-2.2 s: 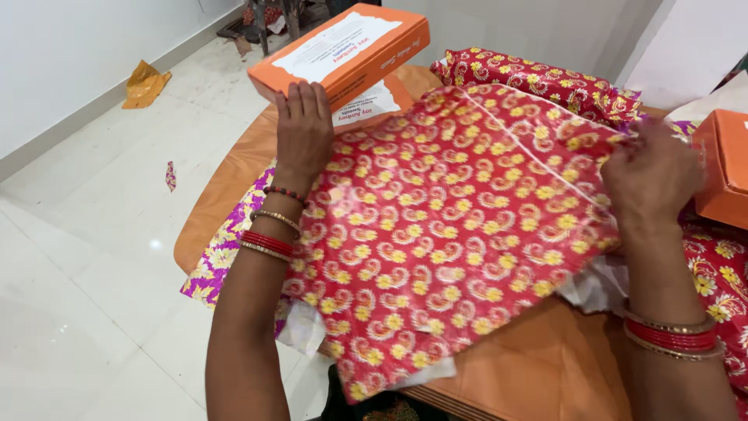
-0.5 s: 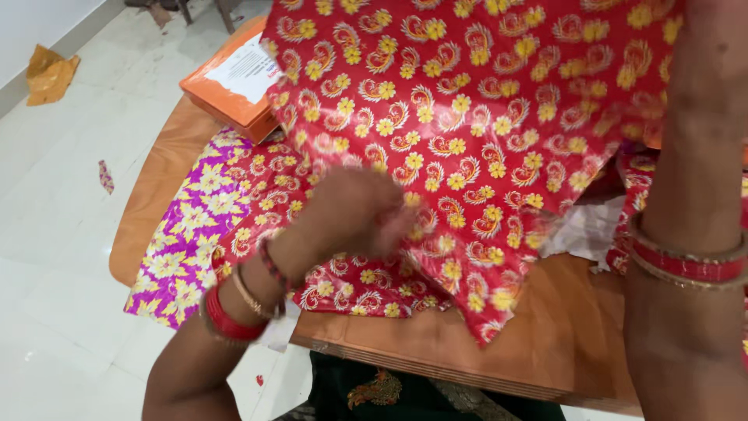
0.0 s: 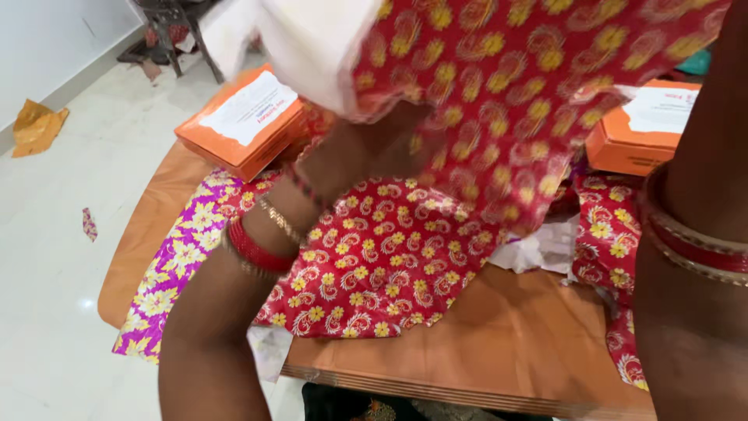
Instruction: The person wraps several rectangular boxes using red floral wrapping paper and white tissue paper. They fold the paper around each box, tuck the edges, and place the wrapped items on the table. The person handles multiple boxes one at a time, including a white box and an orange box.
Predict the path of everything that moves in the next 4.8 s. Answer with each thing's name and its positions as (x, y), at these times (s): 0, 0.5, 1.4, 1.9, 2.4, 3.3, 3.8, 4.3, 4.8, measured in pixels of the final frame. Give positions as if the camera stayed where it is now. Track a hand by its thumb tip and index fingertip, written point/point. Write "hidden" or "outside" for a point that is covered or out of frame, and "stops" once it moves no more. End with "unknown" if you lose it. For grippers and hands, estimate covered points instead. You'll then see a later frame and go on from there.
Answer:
red floral wrapping sheet: (467, 76) (316, 12) (393, 133) (413, 109) (413, 109) (413, 109) (413, 109) (413, 109) (420, 91)
orange sweet box with cream lid: (243, 115) (243, 115) (243, 115) (262, 86) (260, 32) (392, 162) (405, 179) (411, 180) (411, 185)
left hand: (440, 142)/(423, 123) (396, 27)/(382, 12) (229, 155)/(241, 164) (218, 148)/(220, 166) (191, 92)/(143, 92) (497, 199)/(482, 171) (482, 208)/(485, 174) (416, 158)/(396, 140) (405, 164)/(390, 164)

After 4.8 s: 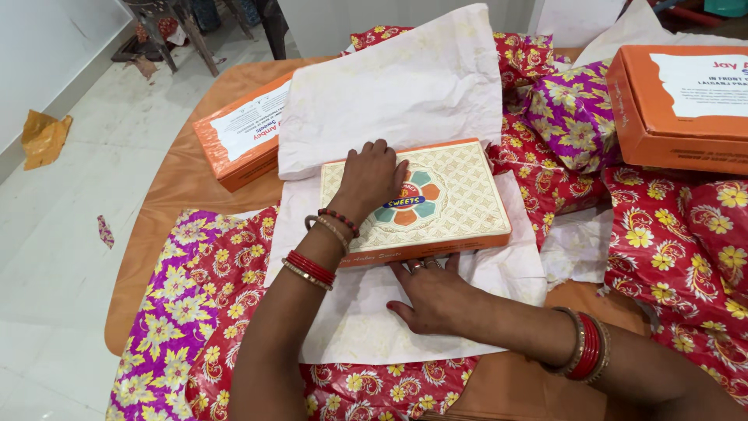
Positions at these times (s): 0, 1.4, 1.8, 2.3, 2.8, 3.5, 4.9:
red floral wrapping sheet: (397, 126) (394, 148) (387, 150) (378, 172) (365, 255) (379, 195) (411, 134)
orange sweet box with cream lid: (411, 199) (411, 197) (411, 164) stops
left hand: (406, 165)/(390, 165) (392, 261)/(412, 207) (408, 297)/(398, 283) (405, 345)/(407, 331) (401, 191)/(399, 191) (327, 151)/(323, 147) (358, 58)/(356, 44)
right hand: (393, 308)/(395, 253) (485, 360)/(473, 342) (485, 367)/(470, 346) (471, 330)/(464, 321) (435, 279)/(410, 213) (431, 204)/(429, 167) (429, 202)/(430, 161)

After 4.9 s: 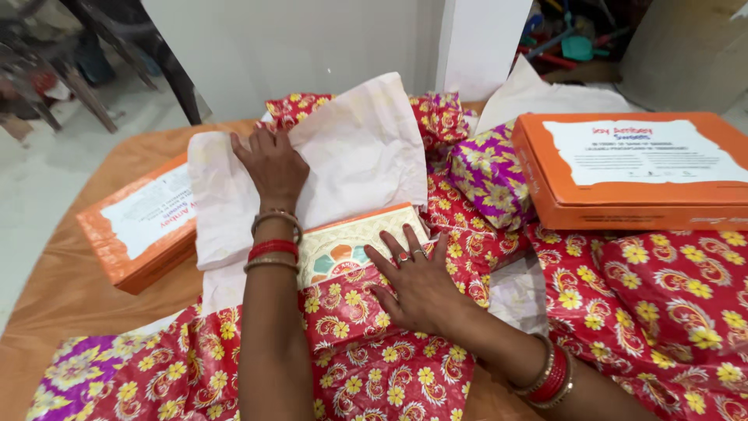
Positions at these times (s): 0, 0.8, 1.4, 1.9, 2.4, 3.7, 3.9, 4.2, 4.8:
red floral wrapping sheet: (345, 287) (341, 290) (338, 297) (344, 289) (344, 290) (373, 179) (358, 220) (354, 291) (351, 279)
orange sweet box with cream lid: (351, 248) hidden hidden hidden hidden hidden (331, 201) (343, 278) hidden
left hand: (285, 142)/(281, 129) (347, 352)/(346, 348) (354, 373)/(335, 370) (324, 308)/(306, 260) (336, 328)/(310, 274) (302, 281)/(284, 234) (308, 284)/(302, 256) (311, 345)/(304, 312) (257, 279)/(215, 203)
right hand: (376, 291)/(371, 245) (424, 287)/(419, 230) (371, 303)/(364, 256) (369, 313)/(370, 259) (384, 343)/(358, 277) (439, 209)/(453, 160) (411, 251)/(420, 196) (440, 365)/(466, 253) (426, 244)/(422, 202)

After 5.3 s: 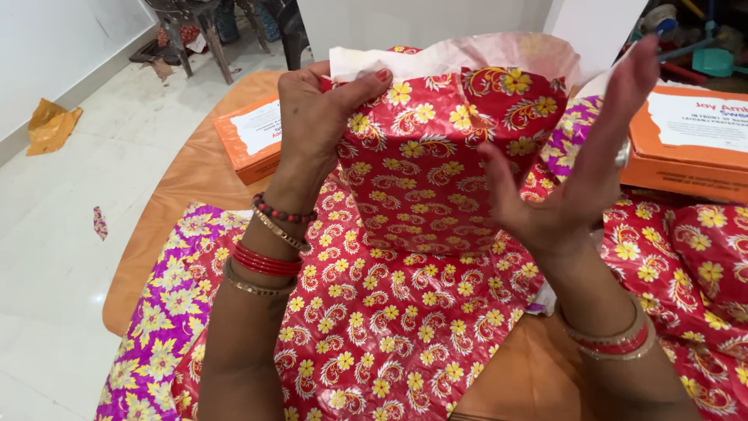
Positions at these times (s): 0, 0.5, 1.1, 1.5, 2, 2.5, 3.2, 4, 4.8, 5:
red floral wrapping sheet: (427, 152) (407, 146) (421, 164) (418, 168) (425, 148) (485, 133) hidden (227, 144) (128, 140) (120, 140)
orange sweet box with white label: (254, 134) (254, 134) (254, 134) (254, 134) (254, 134) (254, 134) hidden hidden (290, 115) (286, 110)
left hand: (379, 75)/(381, 66) (375, 77)/(374, 69) (425, 95)/(398, 94) (418, 71)/(397, 94) (361, 150)/(349, 162) (423, 189)/(427, 192) (363, 88)/outside (193, 151)/(184, 109) (101, 186)/(106, 173) (98, 185)/(104, 173)
right hand: (492, 155)/(590, 84) (415, 154)/(459, 86) (446, 104)/(462, 106) (426, 141)/(444, 42) (429, 142)/(462, 71) (521, 111)/(572, 33) unknown

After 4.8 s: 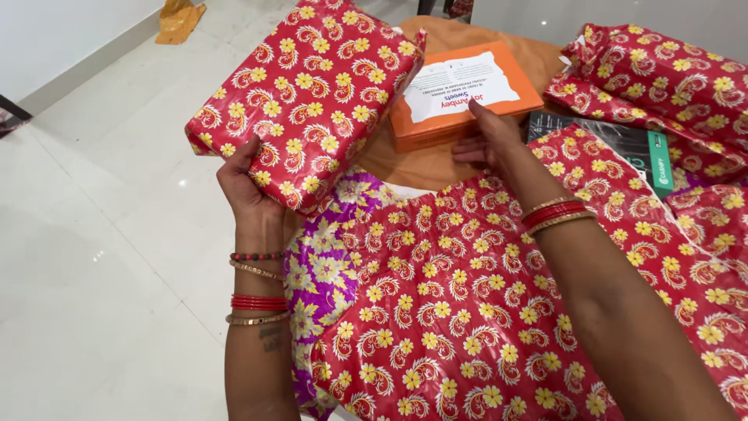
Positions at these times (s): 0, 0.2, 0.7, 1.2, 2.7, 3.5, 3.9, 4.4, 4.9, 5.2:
red floral wrapping sheet: (306, 99) (295, 97) (290, 85) (291, 66) (421, 138) stops
orange sweet box with white label: (462, 91) (459, 84) (452, 82) (481, 62) outside outside outside outside outside outside
red floral wrapping sheet: (491, 298) (491, 298) (491, 298) (491, 298) (491, 298) (512, 286) (533, 285) (645, 122) (709, 372) outside
left hand: (253, 137)/(255, 118) (249, 133)/(252, 117) (268, 112)/(251, 114) (263, 99)/(261, 80) (465, 61)/(483, 85) (502, 210)/(486, 175) (511, 163)/(506, 156) (537, 28)/(530, 1) (457, 265)/(462, 251) (559, 248)/(599, 188)
right hand: (472, 101)/(473, 117) (468, 98)/(470, 112) (466, 102)/(468, 114) (472, 97)/(466, 102) outside outside outside outside outside outside

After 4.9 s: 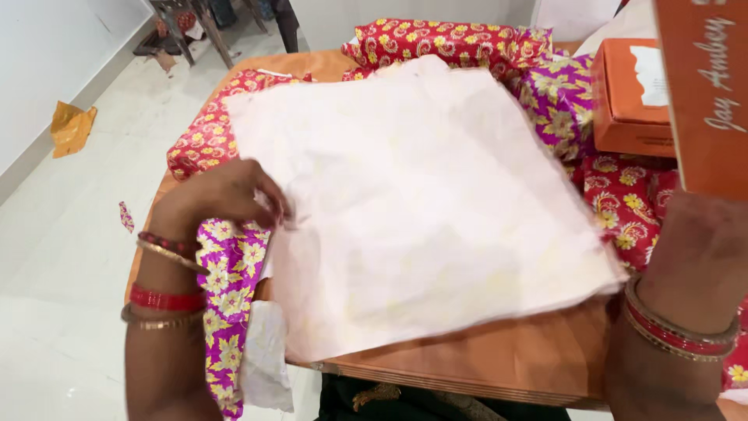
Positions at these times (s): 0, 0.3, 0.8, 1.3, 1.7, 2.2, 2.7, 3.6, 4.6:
orange sweet box with white label: (707, 94) (629, 109) (481, 102) (405, 147) (373, 198) (379, 195) (360, 154) stops
red floral wrapping sheet: (415, 210) (381, 246) (381, 246) (381, 246) (371, 262) (371, 261) (324, 251) (350, 202) (341, 192)
left hand: (271, 210)/(277, 200) (331, 171)/(330, 118) (399, 218)/(397, 181) (282, 144)/(304, 130) (314, 170)/(316, 157) (336, 182)/(334, 159) (339, 269)/(337, 185) (337, 175)/(331, 155) (347, 159)/(340, 157)
right hand: (712, 55)/(686, 33) (661, 86)/(643, 69) (590, 97)/(575, 82) (418, 205)/(414, 197) (406, 388)/(401, 345) (417, 366)/(410, 350) (394, 237)/(392, 224) (394, 188)/(395, 156) (401, 184)/(399, 155)

